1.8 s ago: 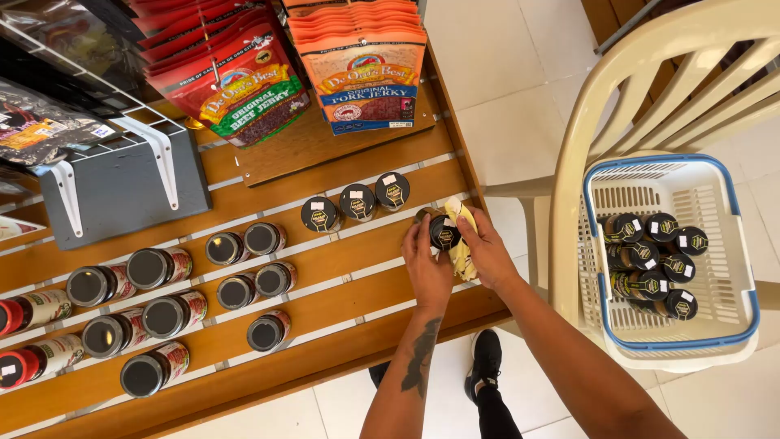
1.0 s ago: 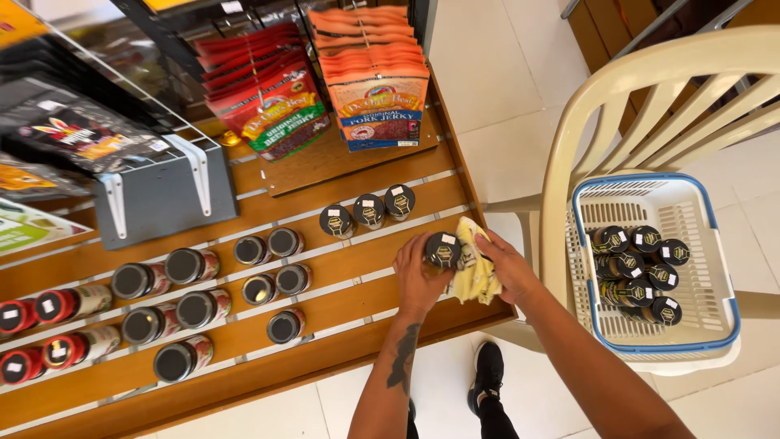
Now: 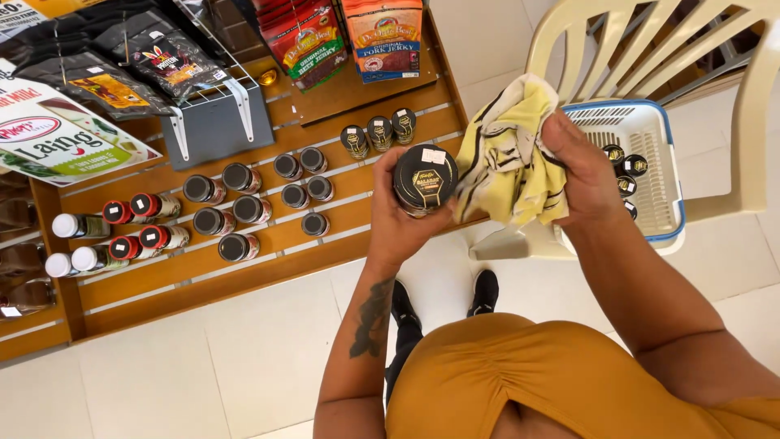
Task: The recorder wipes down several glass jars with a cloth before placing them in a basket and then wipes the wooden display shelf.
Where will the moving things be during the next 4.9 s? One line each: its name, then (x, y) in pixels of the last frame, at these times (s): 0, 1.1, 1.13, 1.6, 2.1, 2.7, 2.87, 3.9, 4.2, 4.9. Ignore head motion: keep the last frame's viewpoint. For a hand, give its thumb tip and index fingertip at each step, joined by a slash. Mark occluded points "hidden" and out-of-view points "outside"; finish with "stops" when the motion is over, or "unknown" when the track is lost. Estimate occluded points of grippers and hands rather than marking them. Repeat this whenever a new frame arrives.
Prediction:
yellow patterned cloth: (514, 156) (468, 171) (461, 183) (451, 200) (440, 205) (453, 204) (460, 190) (456, 203) (460, 196) (444, 207)
glass jar with black lid: (424, 179) (414, 196) (414, 196) (401, 183) (391, 176) (399, 168) (407, 168) (409, 172) (414, 172) (396, 177)
left hand: (450, 206)/(407, 152) (445, 223)/(398, 165) (446, 225)/(399, 165) (450, 222)/(408, 170) (428, 216)/(399, 164) (449, 217)/(396, 151) (436, 212)/(393, 147) (463, 229)/(403, 153) (411, 198)/(388, 139) (424, 212)/(384, 148)
right hand: (546, 131)/(512, 99) (464, 192)/(447, 165) (461, 206)/(444, 178) (456, 240)/(444, 187) (457, 251)/(435, 194) (456, 225)/(457, 151) (467, 211)/(461, 145) (475, 215)/(452, 162) (476, 212)/(460, 149) (444, 251)/(444, 198)

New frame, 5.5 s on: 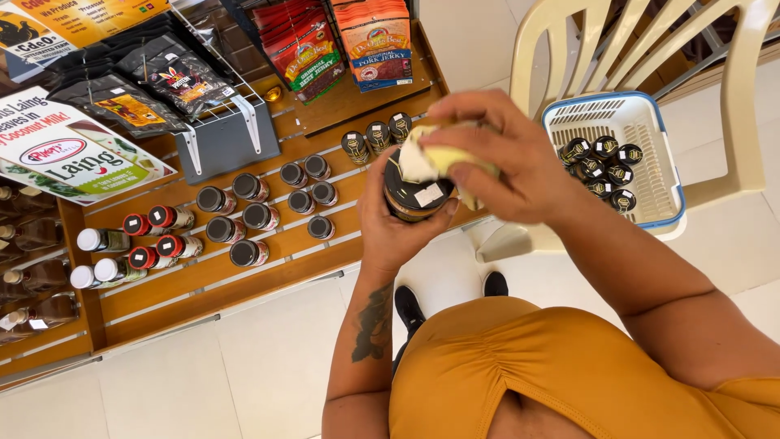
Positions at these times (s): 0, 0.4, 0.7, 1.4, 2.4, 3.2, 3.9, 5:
yellow patterned cloth: (436, 156) (419, 148) (434, 148) (428, 179) (461, 202) (433, 176) (496, 188) (694, 272)
glass jar with black lid: (416, 187) (429, 192) (410, 179) (377, 148) (370, 172) (381, 155) (450, 165) (660, 217)
left hand: (454, 205)/(401, 150) (458, 209)/(413, 160) (448, 197)/(393, 141) (399, 172)/(349, 132) (442, 186)/(367, 139) (421, 180)/(354, 140) (479, 204)/(404, 143) (643, 251)/(643, 207)
right hand: (453, 164)/(428, 135) (437, 156)/(410, 139) (445, 145)/(418, 122) (434, 203)/(432, 160) (468, 171)/(456, 157) (447, 181)/(429, 137) (506, 194)/(502, 160) (685, 257)/(673, 232)

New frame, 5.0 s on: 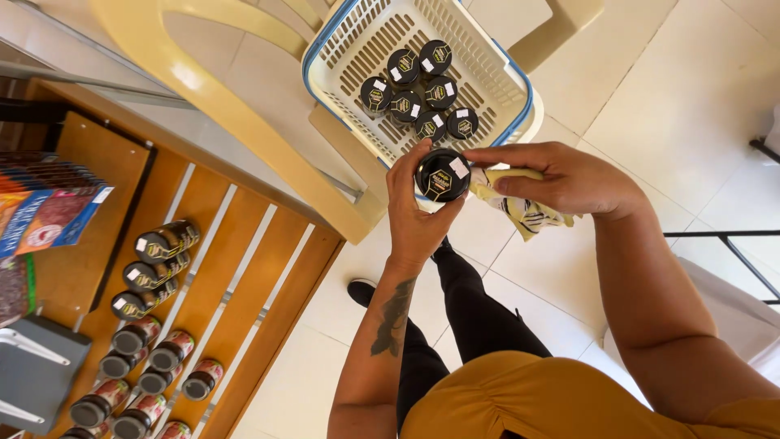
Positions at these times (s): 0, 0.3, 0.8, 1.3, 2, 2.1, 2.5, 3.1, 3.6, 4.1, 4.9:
yellow patterned cloth: (522, 205) (510, 176) (499, 176) (494, 184) (465, 164) (456, 168) (380, 210) (270, 291) (200, 287) (199, 271) (224, 308)
glass jar with black lid: (442, 176) (437, 156) (439, 159) (440, 159) (411, 143) stops
glass jar with black lid: (138, 304) (138, 304) (138, 304) (138, 304) (138, 304) (138, 304) (138, 304) (138, 304) (138, 304) (160, 270) (128, 422)
left hand: (466, 191)/(427, 148) (457, 176)/(427, 141) (452, 183)/(432, 150) (436, 172)/(425, 148) (434, 172)/(413, 127) (426, 173)/(404, 128) (370, 209)/(336, 170) (249, 271)/(207, 267) (198, 279)/(155, 290) (197, 247)/(143, 260) (192, 373)/(124, 375)
right hand: (503, 190)/(476, 160) (488, 167)/(463, 148) (478, 164)/(458, 155) (468, 169)/(455, 157) (441, 152)/(427, 136) (431, 156)/(415, 137) (357, 207)/(343, 189) (252, 292)/(241, 273) (187, 284)/(173, 266) (183, 264)/(172, 247) (197, 293)/(189, 277)

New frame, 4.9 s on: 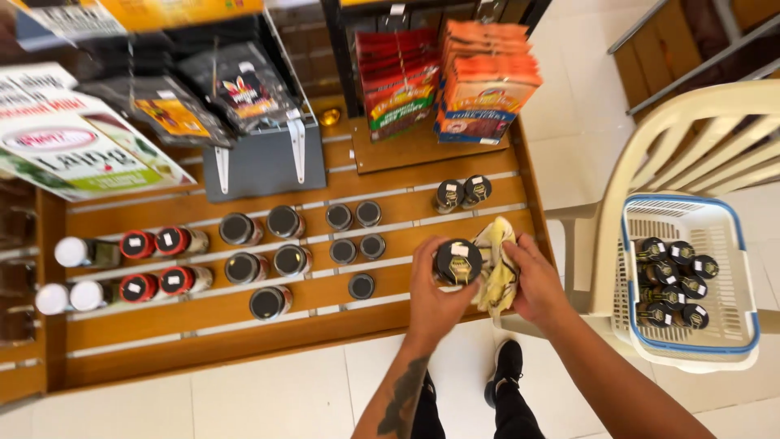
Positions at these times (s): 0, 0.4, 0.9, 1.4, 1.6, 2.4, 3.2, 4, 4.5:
yellow patterned cloth: (497, 268) (528, 339) (579, 348) (577, 290) (633, 272) (621, 243) (649, 296) (677, 255) (675, 246)
glass jar with black lid: (457, 265) (550, 319) (624, 350) (558, 285) (552, 278) (600, 316) (569, 288) (586, 296) (587, 292)
left hand: (481, 281)/(447, 237) (565, 331)/(524, 259) (609, 352)/(564, 272) (568, 305)/(517, 225) (550, 293)/(512, 221) (562, 314)/(560, 249) (554, 292)/(529, 230) (555, 300)/(545, 237) (571, 304)/(542, 231)
right hand: (507, 245)/(502, 233) (538, 268)/(529, 266) (572, 274)/(557, 262) (596, 255)/(580, 231) (652, 258)/(649, 220) (642, 266)/(613, 261) (676, 312)/(646, 310) (698, 285)/(670, 269) (692, 239)/(691, 205)

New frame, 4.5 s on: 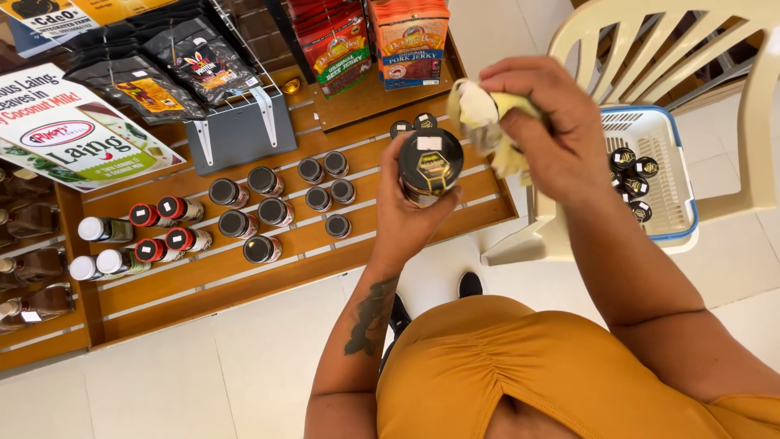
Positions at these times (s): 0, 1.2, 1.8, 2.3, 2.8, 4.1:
yellow patterned cloth: (494, 124) (440, 161) (461, 162) (465, 153) (482, 137) (474, 152)
glass jar with black lid: (429, 166) (403, 151) (404, 143) (401, 164) (406, 170) (401, 163)
left hand: (455, 196)/(417, 137) (457, 195)/(410, 141) (445, 187)/(389, 128) (428, 194)/(396, 144) (440, 200)/(402, 148) (398, 181)/(387, 138)
right hand: (510, 118)/(488, 88) (463, 181)/(444, 170) (480, 163)/(461, 124) (491, 138)/(476, 104) (494, 150)/(485, 116) (488, 160)/(493, 113)

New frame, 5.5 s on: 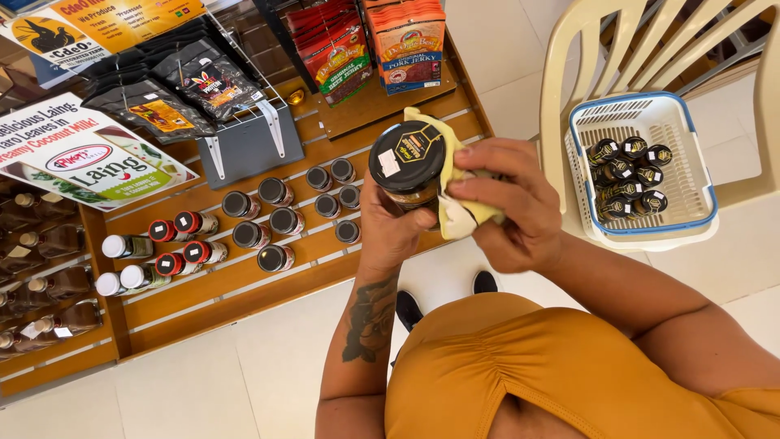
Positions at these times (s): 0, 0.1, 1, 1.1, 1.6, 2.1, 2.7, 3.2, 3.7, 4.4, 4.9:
yellow patterned cloth: (458, 195) (470, 170) (474, 184) (466, 176) (477, 172) (441, 189) (465, 177) (472, 162) (479, 161) (477, 177) (485, 159)
glass jar with black lid: (408, 165) (414, 172) (408, 177) (407, 174) (405, 179) (387, 162) (385, 155) (386, 154) (395, 161) (431, 166) (448, 176)
left hand: (441, 219)/(402, 157) (437, 213)/(403, 155) (382, 201)/(396, 155) (382, 197)/(396, 153) (406, 209)/(400, 162) (353, 182)/(382, 135) (318, 163)/(374, 122) (317, 158)/(378, 119) (430, 190)/(390, 136) (475, 201)/(410, 129) (477, 198)/(420, 131)
right hand: (467, 201)/(454, 187) (478, 175)/(467, 153) (472, 179)/(458, 151) (463, 178)/(451, 149) (478, 171)/(463, 140) (451, 215)/(432, 195) (469, 174)/(458, 153) (477, 157)/(467, 133) (484, 162)/(468, 137) (479, 157)/(466, 127) (490, 151)/(473, 104)

